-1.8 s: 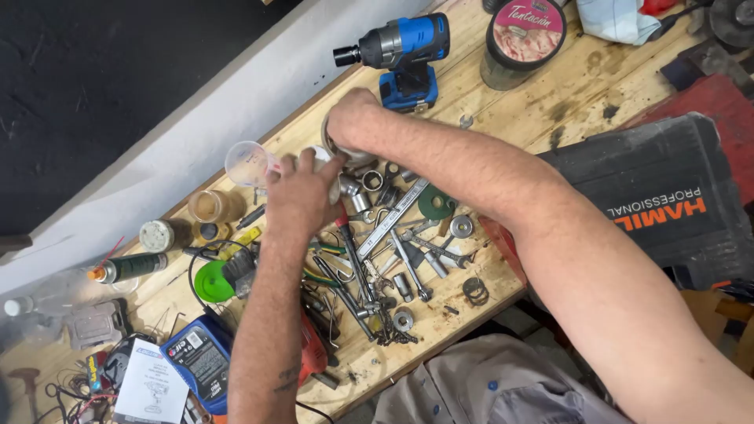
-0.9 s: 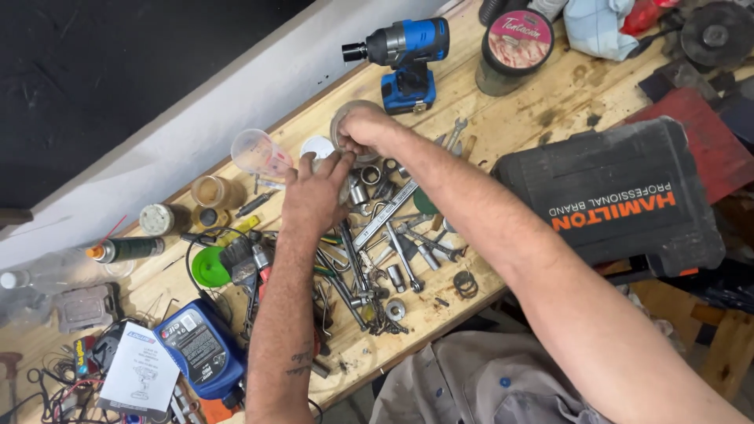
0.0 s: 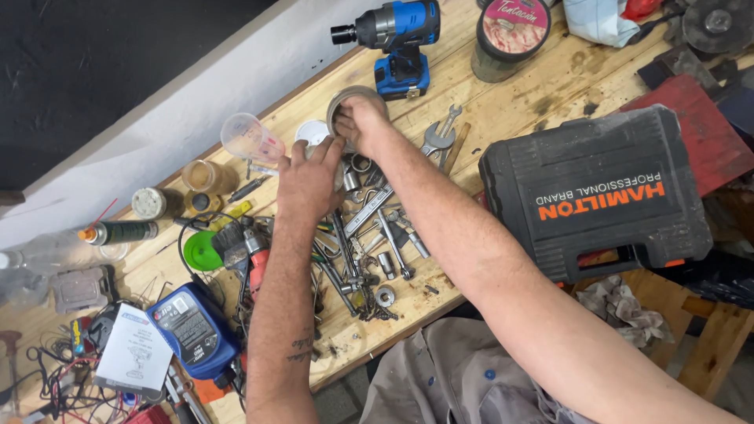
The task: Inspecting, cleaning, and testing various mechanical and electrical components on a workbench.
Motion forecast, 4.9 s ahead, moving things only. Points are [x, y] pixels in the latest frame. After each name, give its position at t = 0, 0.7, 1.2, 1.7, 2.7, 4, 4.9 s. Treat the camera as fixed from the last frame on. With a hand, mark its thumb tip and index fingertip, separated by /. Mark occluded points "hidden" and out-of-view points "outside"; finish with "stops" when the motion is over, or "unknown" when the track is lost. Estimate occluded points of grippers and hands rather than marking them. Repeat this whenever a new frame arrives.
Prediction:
clear plastic jar: [356, 118] [342, 106] [360, 107] [334, 114] [348, 110] stops
dirty white jar lid: [324, 158] [326, 145] [354, 82] [350, 74] [334, 104] stops
left hand: [339, 196]/[342, 141] [344, 173]/[329, 115] [373, 87]/[343, 51] [379, 78]/[353, 50] [95, 351]/[83, 323] outside [6, 421]/[0, 405]
right hand: [339, 94]/[341, 102] [370, 113]/[361, 69] [348, 133]/[357, 81] [367, 125]/[372, 79] [372, 138]/[388, 125] [163, 371]/[161, 356] [21, 371]/[42, 359]

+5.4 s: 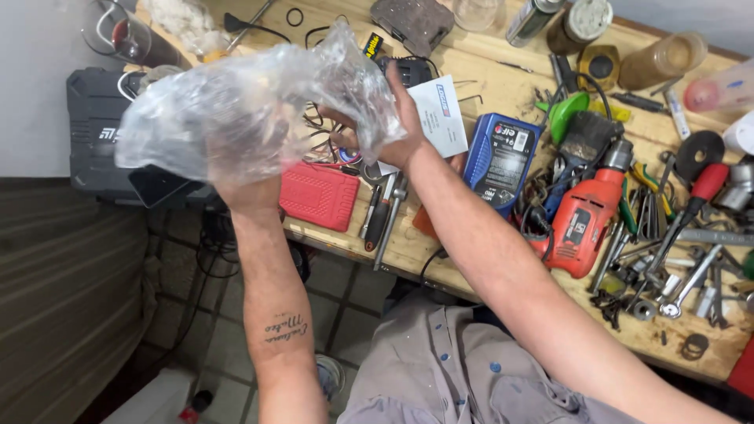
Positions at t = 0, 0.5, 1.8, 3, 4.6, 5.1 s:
small clear plastic bag: [353, 88] [410, 73] [509, 88] outside outside outside
large clear plastic bag: [212, 118] [321, 158] [359, 165] stops
left hand: [218, 115]/[228, 86] [298, 178]/[307, 160] [444, 41]/[453, 39] [731, 96]/[747, 59] outside outside
right hand: [394, 63]/[335, 76] [435, 91]/[394, 72] [538, 27]/[493, 18] [626, 173]/[589, 163] outside outside

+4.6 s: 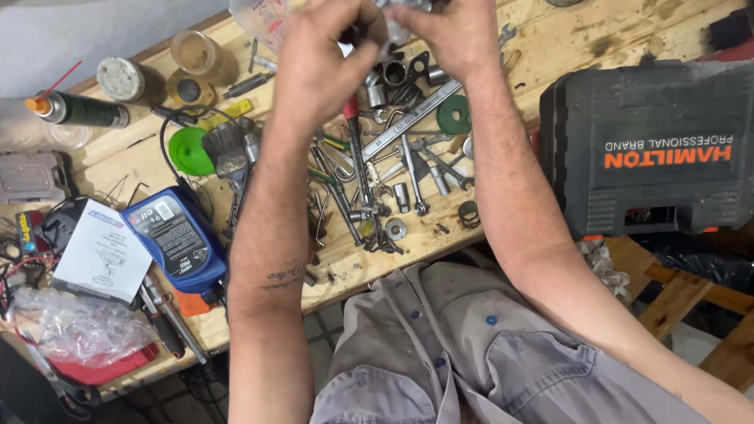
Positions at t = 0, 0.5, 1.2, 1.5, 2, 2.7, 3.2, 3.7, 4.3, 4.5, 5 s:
clear plastic jar: hidden hidden [380, 8] [383, 2] outside outside [385, 1] [380, 1] outside outside hidden
small clear plastic bag: [395, 18] [370, 19] hidden hidden hidden hidden hidden hidden hidden hidden hidden
left hand: [377, 38]/[379, 37] [374, 1]/outside [364, 37]/outside [387, 25]/outside [366, 17]/[363, 9] outside [365, 22]/outside [326, 43]/[335, 22] [361, 238]/[356, 213] [334, 244]/[325, 227] [228, 282]/[220, 271]
right hand: [387, 11]/outside [387, 23]/[389, 18] [388, 29]/outside [387, 34]/outside [394, 1]/outside outside [437, 15]/outside [401, 24]/outside outside outside unknown

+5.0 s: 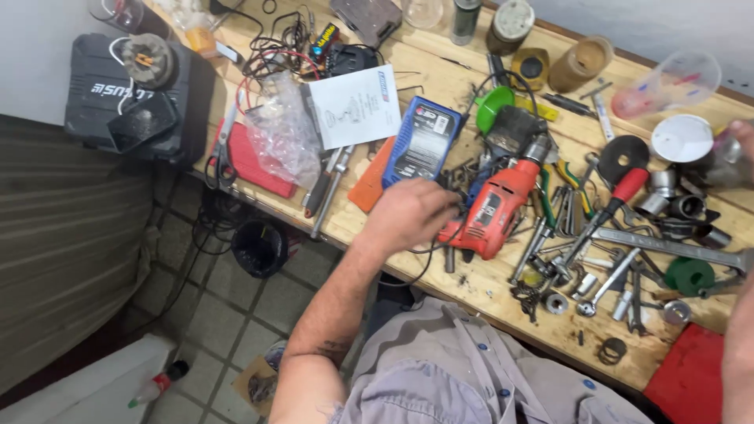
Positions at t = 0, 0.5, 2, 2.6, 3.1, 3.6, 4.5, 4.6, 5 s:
large clear plastic bag: [283, 130] [274, 116] [314, 111] [342, 100] [340, 93] [368, 104] [347, 83] [339, 76] [356, 125]
left hand: [456, 213]/[456, 200] [301, 144]/[290, 123] [249, 128]/[246, 121] [231, 72]/[231, 56] [219, 53]/[212, 33] [244, 33]/[228, 10] [333, 114]/[322, 119] [316, 120]/[291, 100] [344, 147]/[333, 83]

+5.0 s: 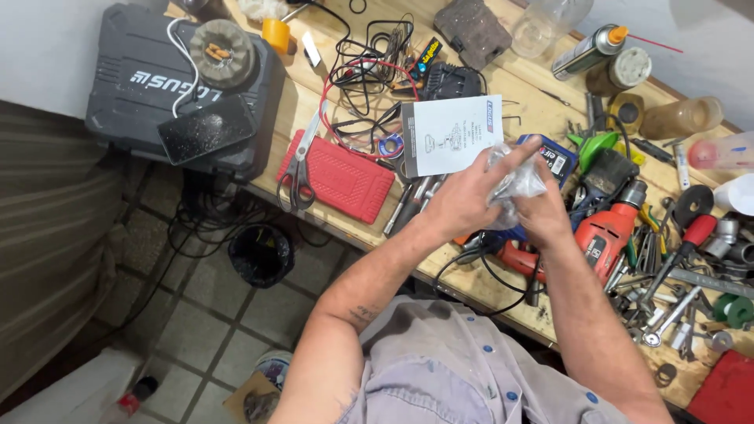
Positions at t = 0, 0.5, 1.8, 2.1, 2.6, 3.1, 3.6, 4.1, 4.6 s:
large clear plastic bag: [515, 179] [536, 193] hidden [274, 278] [258, 264] hidden hidden hidden hidden
left hand: [508, 203]/[531, 143] [548, 244]/[522, 199] [312, 256]/[332, 274] [263, 274]/[276, 270] [254, 271]/[256, 277] [232, 269]/[234, 262] [331, 199]/[334, 185] [368, 75]/[365, 57] [400, 22]/[390, 34]
right hand: [496, 185]/[504, 151] [554, 167]/[530, 152] [332, 295]/[326, 274] [262, 295]/[262, 285] [251, 281]/[260, 276] [228, 266]/[229, 258] [375, 202]/[374, 185] [450, 188]/[448, 178] [453, 182]/[448, 176]

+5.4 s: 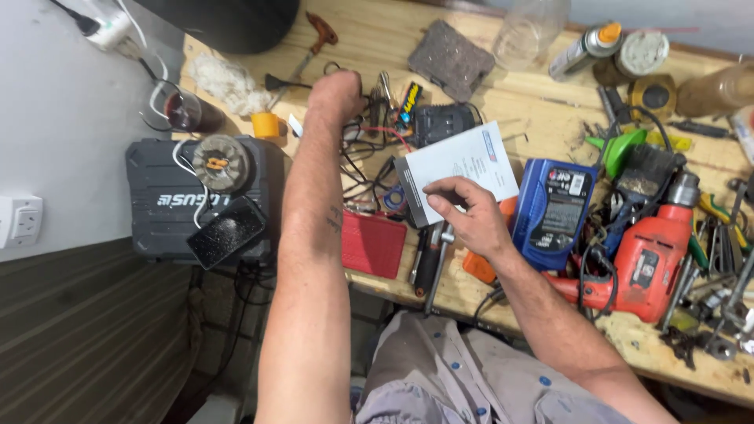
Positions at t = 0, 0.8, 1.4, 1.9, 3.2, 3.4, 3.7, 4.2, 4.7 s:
white instruction booklet: [457, 171] [457, 171] [457, 171] [457, 171] [242, 143] [359, 158] [292, 145] [358, 182] [348, 206]
black rubber O-ring: [331, 68] hidden hidden [431, 171] [497, 170] [481, 174] [483, 174] [452, 179] [420, 200]
left hand: [360, 104]/[356, 101] [317, 70]/[318, 67] [336, 62]/[327, 30] [429, 166]/[436, 154] [234, 200]/[230, 193] [312, 201]/[308, 192] [297, 201]/[292, 194] [338, 226]/[341, 221] [240, 264]/[190, 226]
right hand: [432, 199]/[427, 192] [427, 193]/[422, 186] [428, 197]/[422, 191] [438, 174]/[446, 147] [509, 175]/[507, 162] [492, 177]/[488, 166] [490, 177]/[485, 166] [455, 191]/[451, 178] [413, 206]/[408, 201]

